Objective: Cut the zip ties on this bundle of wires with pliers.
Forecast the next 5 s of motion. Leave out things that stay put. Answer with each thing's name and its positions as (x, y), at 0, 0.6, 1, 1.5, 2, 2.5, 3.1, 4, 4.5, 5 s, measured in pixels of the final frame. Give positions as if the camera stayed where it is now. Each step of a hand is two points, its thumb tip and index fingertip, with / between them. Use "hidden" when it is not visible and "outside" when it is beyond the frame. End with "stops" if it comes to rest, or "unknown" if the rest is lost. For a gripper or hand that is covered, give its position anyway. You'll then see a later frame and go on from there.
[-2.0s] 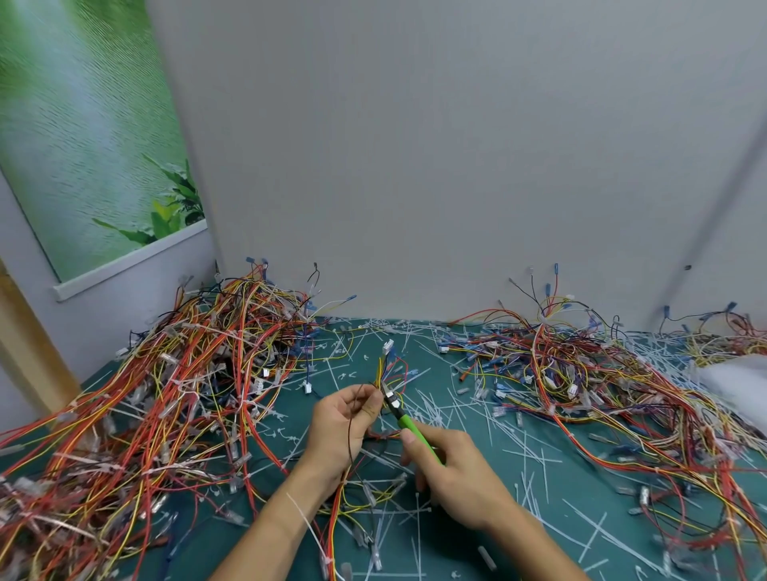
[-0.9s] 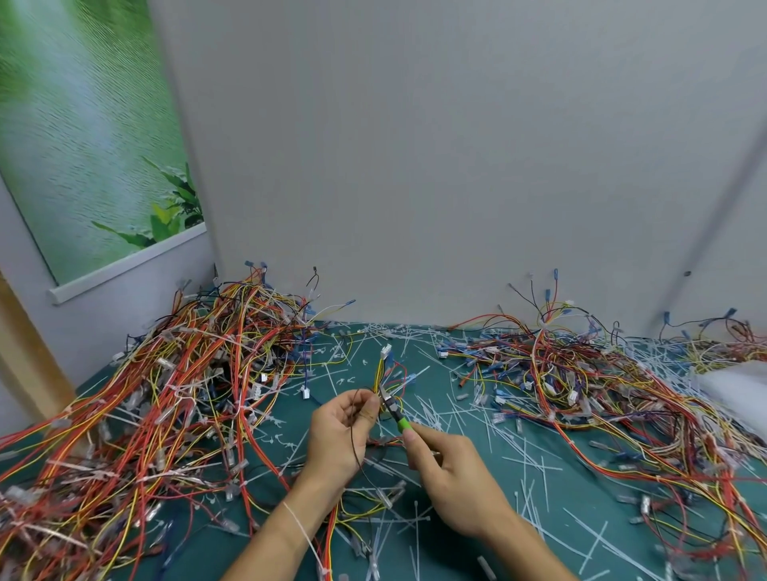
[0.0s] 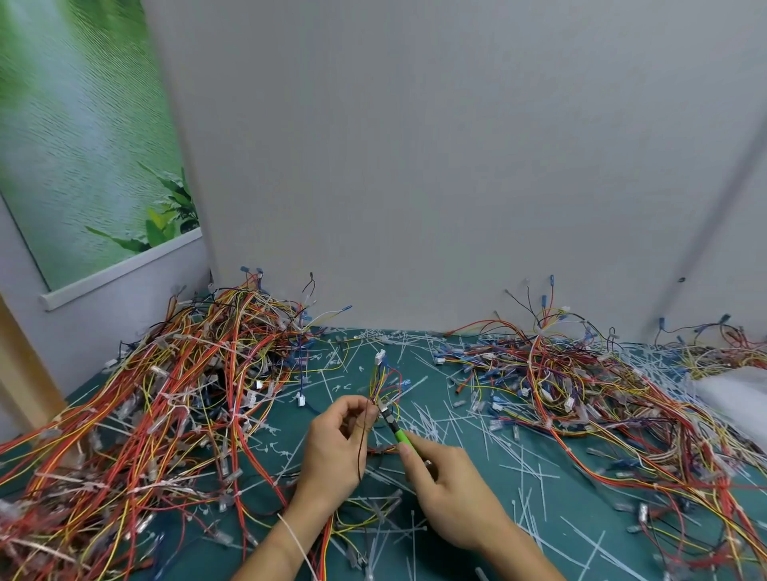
right hand: (398, 443)/(403, 468) (400, 444)/(404, 458) (400, 450)/(410, 461) (402, 442)/(414, 474) (399, 443)/(409, 477) (399, 445)/(404, 470) (398, 443)/(402, 466) (401, 441)/(405, 476) (398, 439)/(395, 467) (394, 449)/(392, 453)

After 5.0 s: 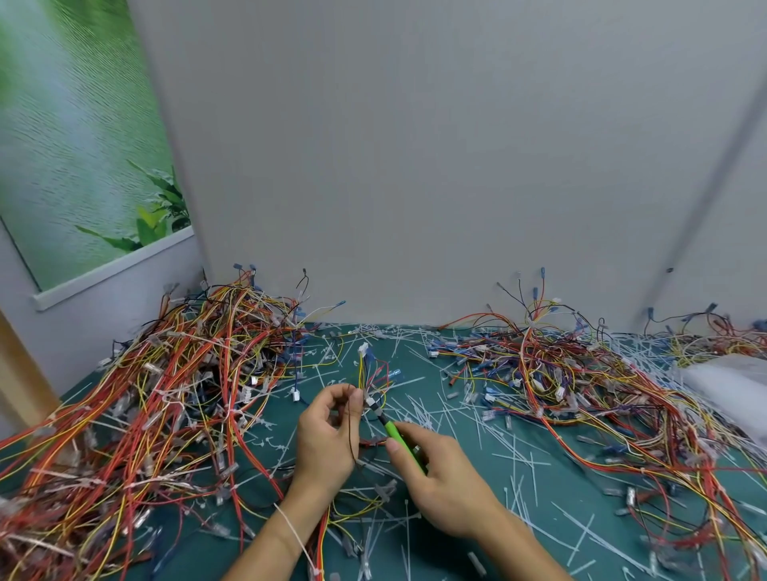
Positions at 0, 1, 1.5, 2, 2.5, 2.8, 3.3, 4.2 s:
green-handled cutting pliers: (394, 434) (438, 412) (457, 400) (434, 406) (474, 394) (486, 386) (461, 396) (457, 397)
multicolored wire bundle with connectors: (355, 446) (365, 441) (376, 450) (380, 455) (392, 459) (400, 459) (393, 461) (380, 453)
left hand: (358, 391)/(362, 392) (350, 387)/(356, 392) (382, 412)/(381, 399) (375, 393)/(380, 380) (320, 375)/(329, 369) (330, 378)/(344, 370) (408, 427)/(421, 428) (395, 416)/(395, 424)
right hand: (387, 440)/(385, 445) (431, 403)/(408, 405) (455, 392)/(418, 379) (423, 403)/(410, 396) (468, 386)/(446, 377) (493, 377)/(456, 373) (471, 387)/(424, 395) (466, 398)/(424, 406)

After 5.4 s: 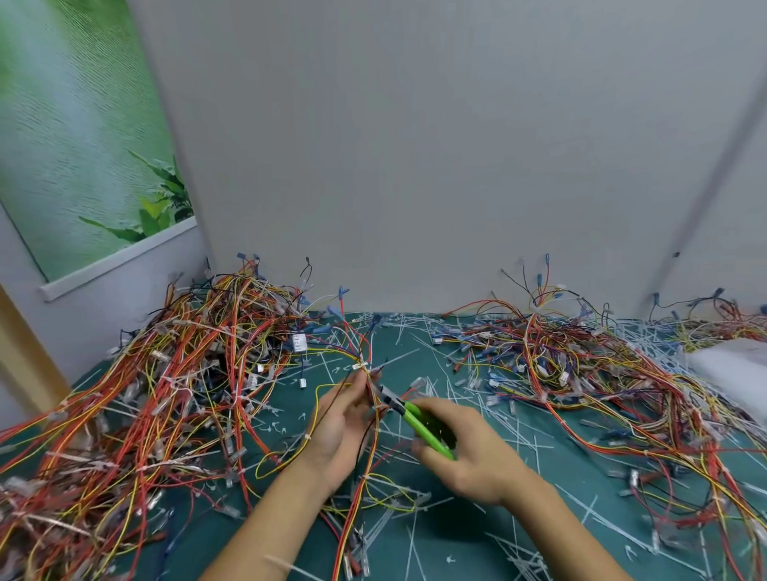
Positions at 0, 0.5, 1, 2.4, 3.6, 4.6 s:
left hand: (368, 376)/(379, 373) (365, 379)/(363, 370) (372, 380)/(370, 370) (379, 387)/(377, 385) (385, 385)/(383, 384) (386, 398)/(393, 402)
right hand: (413, 443)/(402, 418) (411, 431)/(406, 413) (404, 429)/(407, 432) (402, 422)/(405, 442) (396, 421)/(392, 440) (409, 412)/(398, 432)

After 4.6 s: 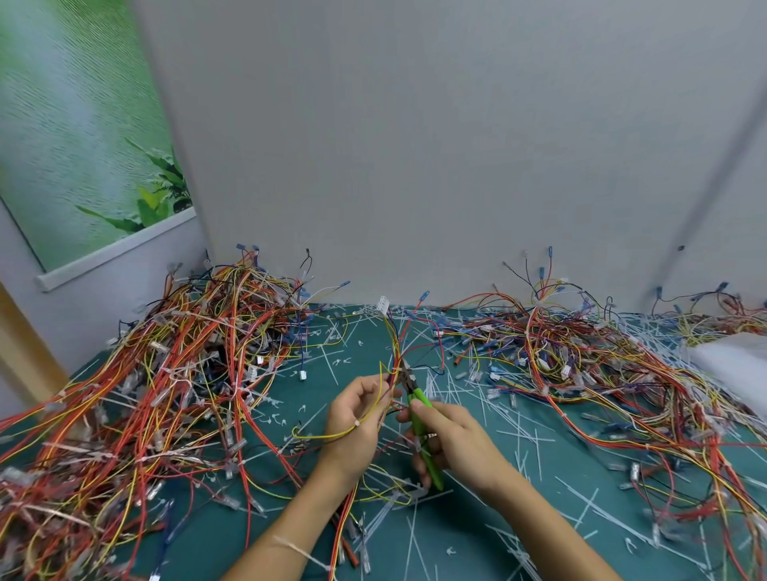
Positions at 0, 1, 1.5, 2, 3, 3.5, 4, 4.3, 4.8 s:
green-handled cutting pliers: (421, 405) (413, 410) (414, 414) (414, 415) (413, 416) (412, 424) (416, 415) stops
left hand: (386, 390)/(394, 394) (381, 381)/(380, 374) (379, 378)/(381, 368) (381, 375)/(383, 373) (381, 380)/(383, 380) (384, 387)/(381, 393) (386, 386)/(386, 385) (386, 386)/(387, 384) (383, 383)/(385, 375)
right hand: (410, 404)/(399, 424) (401, 413)/(394, 430) (401, 418)/(402, 434) (400, 418)/(403, 433) (399, 421)/(408, 442) (393, 427)/(409, 453) (401, 423)/(411, 443) (397, 430)/(405, 443) (400, 428)/(402, 437)

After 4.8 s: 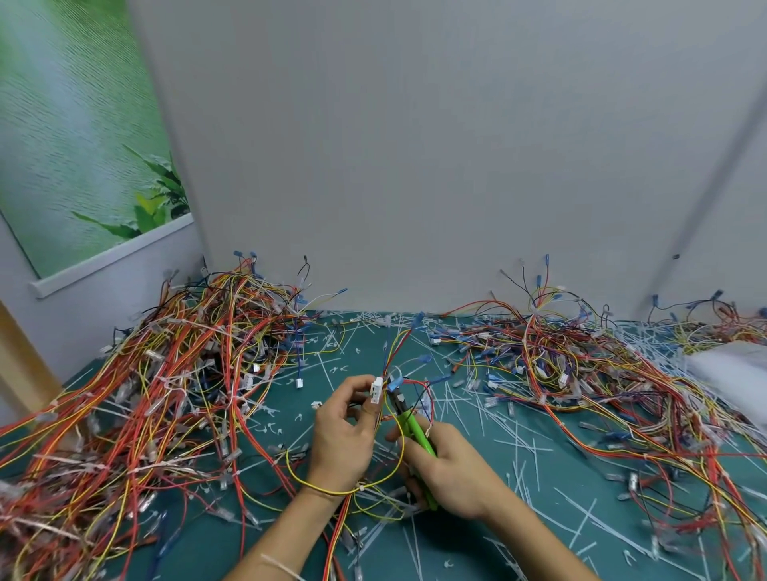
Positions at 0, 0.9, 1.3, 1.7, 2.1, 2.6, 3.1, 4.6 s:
left hand: (380, 392)/(382, 384) (385, 387)/(384, 379) (385, 388)/(377, 379) (378, 400)/(382, 383) (378, 393)/(388, 381) (384, 411)/(384, 379) (377, 388)/(380, 383) (377, 394)/(369, 383)

